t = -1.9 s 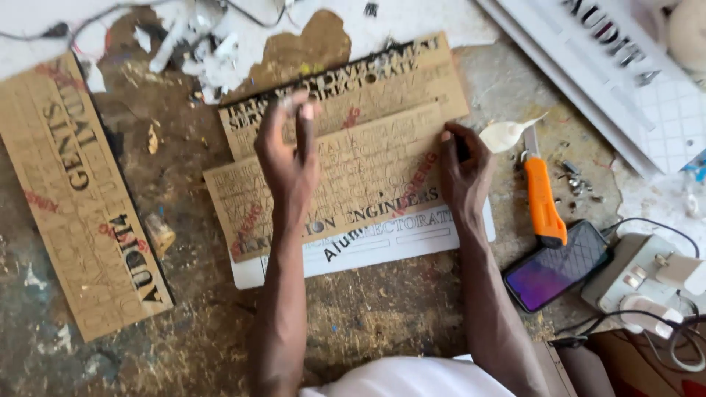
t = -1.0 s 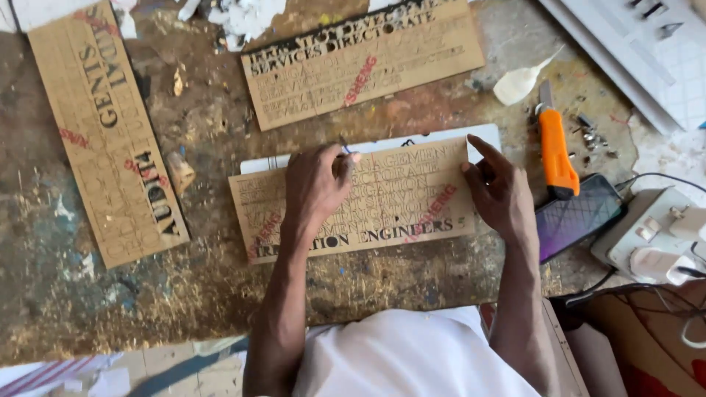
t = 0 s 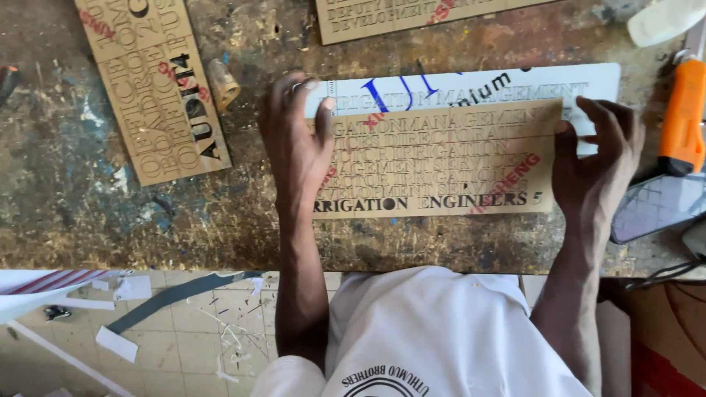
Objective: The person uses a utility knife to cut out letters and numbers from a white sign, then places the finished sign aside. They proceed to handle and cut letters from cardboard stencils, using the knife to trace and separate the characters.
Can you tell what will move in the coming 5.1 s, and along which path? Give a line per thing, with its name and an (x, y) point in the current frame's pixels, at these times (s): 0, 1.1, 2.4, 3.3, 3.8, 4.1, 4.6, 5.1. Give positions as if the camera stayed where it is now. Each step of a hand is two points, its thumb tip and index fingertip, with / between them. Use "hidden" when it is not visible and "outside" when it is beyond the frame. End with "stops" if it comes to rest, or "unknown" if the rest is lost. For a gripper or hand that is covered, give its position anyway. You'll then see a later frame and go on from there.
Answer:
brown stencil sheet reading IRRIGATION ENGINEERS 5: (428, 160) (428, 160) (428, 160) (441, 136) (440, 137) (439, 136) (440, 143) (437, 142)
white aluminium sign plate: (459, 120) (455, 108) (454, 87) stops
left hand: (329, 100)/(319, 85) (297, 102)/(300, 89) (305, 107)/(304, 95) (305, 111)/(306, 99) (309, 117)/(310, 105) (310, 120)/(309, 108) (307, 125)/(304, 110) (339, 137)/(342, 124)
right hand: (566, 125)/(578, 101) (602, 118)/(598, 96) (600, 86)/(597, 71) (594, 116)/(589, 94) (593, 121)/(589, 97) (593, 119)/(587, 97) (594, 120)/(588, 103) (559, 125)/(551, 117)

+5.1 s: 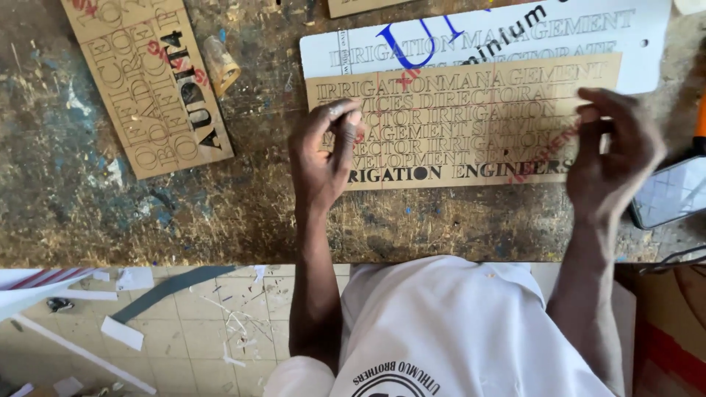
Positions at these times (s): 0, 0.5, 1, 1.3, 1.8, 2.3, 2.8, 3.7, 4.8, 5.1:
brown stencil sheet reading IRRIGATION ENGINEERS 5: (461, 125) (461, 125) (464, 124) (466, 148) (474, 141) (474, 141) (475, 136) (488, 104) stops
white aluminium sign plate: (481, 64) (481, 64) (481, 64) (481, 64) (486, 60) outside outside stops
left hand: (352, 121)/(355, 106) (330, 115)/(333, 98) (336, 110)/(314, 83) (324, 115)/(311, 101) (327, 93)/(299, 63) (310, 47)/(289, 18) (344, 104)/(327, 81) (344, 105)/(326, 84) (470, 117)/(454, 67) (500, 116)/(492, 63)
right hand: (593, 104)/(584, 95) (519, 122)/(508, 116) (597, 104)/(607, 78) (630, 106)/(632, 90) (641, 82)/(646, 61) (647, 34)/(649, 14) (632, 118)/(628, 105) (638, 88)/(641, 65) (530, 119)/(526, 109) (533, 119)/(530, 109)

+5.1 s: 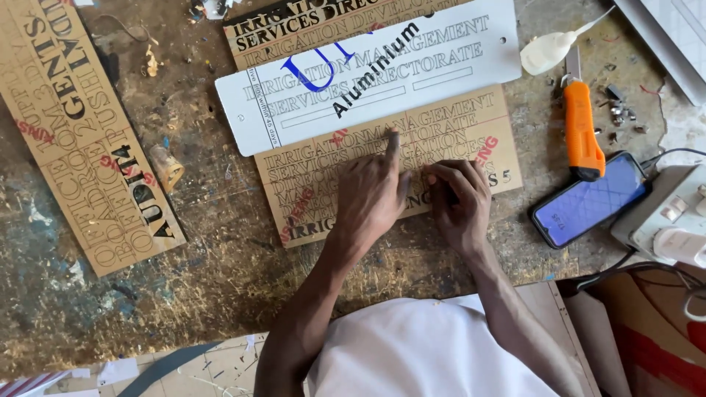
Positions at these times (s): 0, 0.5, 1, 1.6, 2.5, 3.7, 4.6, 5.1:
left hand: (410, 173)/(394, 133) (431, 180)/(428, 155) (367, 206)/(371, 177) (336, 207)/(310, 168) (368, 202)/(341, 162) (383, 200)/(362, 156) (386, 199)/(383, 169) (311, 216)/(293, 189)
right hand: (431, 175)/(426, 168) (453, 147)/(446, 121) (451, 144)/(442, 127) (445, 144)/(437, 135) (447, 142)/(437, 133) (399, 180)/(381, 162) (472, 162)/(471, 135) (456, 178)/(441, 159)

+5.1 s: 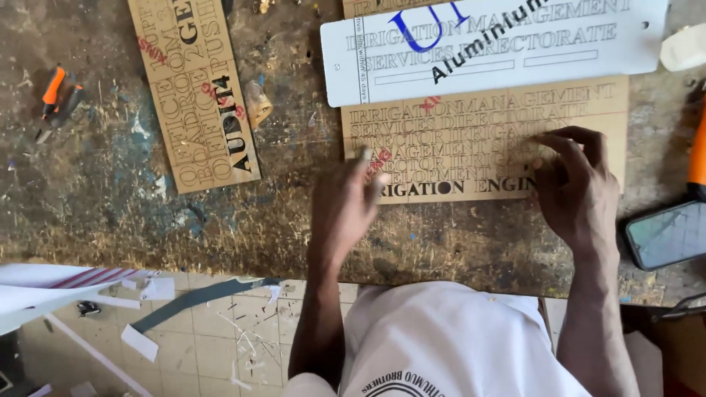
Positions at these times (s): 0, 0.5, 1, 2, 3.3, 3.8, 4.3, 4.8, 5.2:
orange utility knife: (699, 149) (699, 149) (699, 149) (699, 149) (699, 149) (699, 149) (699, 149) (699, 149) outside
left hand: (384, 176)/(372, 146) (375, 165)/(360, 141) (390, 168)/(373, 149) (392, 169)/(374, 141) (485, 219)/(489, 178) (484, 216)/(489, 178) (483, 212)/(492, 182) (458, 180)/(465, 157) (458, 185)/(461, 147)
right hand: (547, 167)/(536, 143) (540, 165)/(535, 142) (537, 159)/(536, 141) (541, 158)/(536, 143) (549, 157)/(541, 149) (550, 156)/(541, 148) (549, 158)/(541, 149) (572, 164)/(566, 159) (684, 140)/outside

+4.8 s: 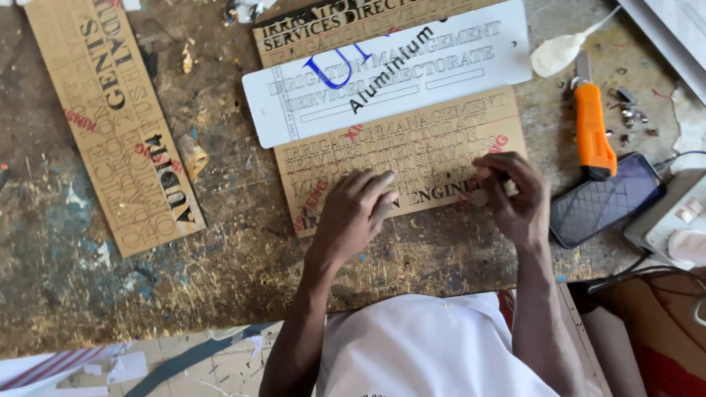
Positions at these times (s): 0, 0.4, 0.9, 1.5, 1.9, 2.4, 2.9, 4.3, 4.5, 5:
orange utility knife: (590, 121) (589, 115) (627, 126) (519, 112) (517, 98) (522, 97) (524, 100) (525, 102) (525, 102) (540, 131)
left hand: (393, 196)/(395, 175) (395, 201)/(390, 166) (381, 202)/(366, 159) (314, 160)/(287, 133) (297, 143)/(261, 115) (281, 146)/(252, 121) (278, 146)/(254, 124) (269, 149)/(258, 129) (273, 142)/(269, 130) (363, 147)/(373, 135)
right hand: (485, 166)/(479, 162) (571, 131)/(583, 108) (618, 130)/(653, 106) (501, 125)/(512, 103) (505, 112)/(515, 86) (506, 106)/(509, 91) (510, 113)/(516, 88) (510, 116)/(516, 89) (513, 113)/(521, 93) (528, 137)/(530, 124)

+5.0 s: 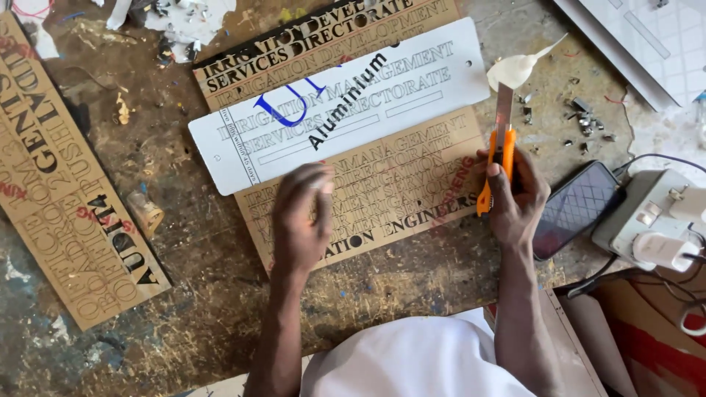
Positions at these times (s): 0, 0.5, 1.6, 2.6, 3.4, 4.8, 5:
orange utility knife: (500, 157) (502, 150) (469, 104) (466, 110) (531, 116) (462, 192) (462, 193)
brown stencil sheet reading IRRIGATION DEVELOPMENT SERVICES DIRECTORATE: (335, 66) (335, 66) (335, 66) (332, 64) (350, 30) (301, 212) (301, 211)
left hand: (325, 187)/(334, 174) (406, 169)/(408, 149) (383, 121)/(362, 86) (393, 63)/outside outside (363, 220)/(361, 195) (379, 227)/(375, 196)
right hand: (489, 164)/(490, 149) (491, 160)/(487, 149) (460, 105)/(463, 89) (452, 122)/(462, 98) (512, 123)/(518, 90) (448, 208)/(451, 178) (446, 204)/(450, 176)

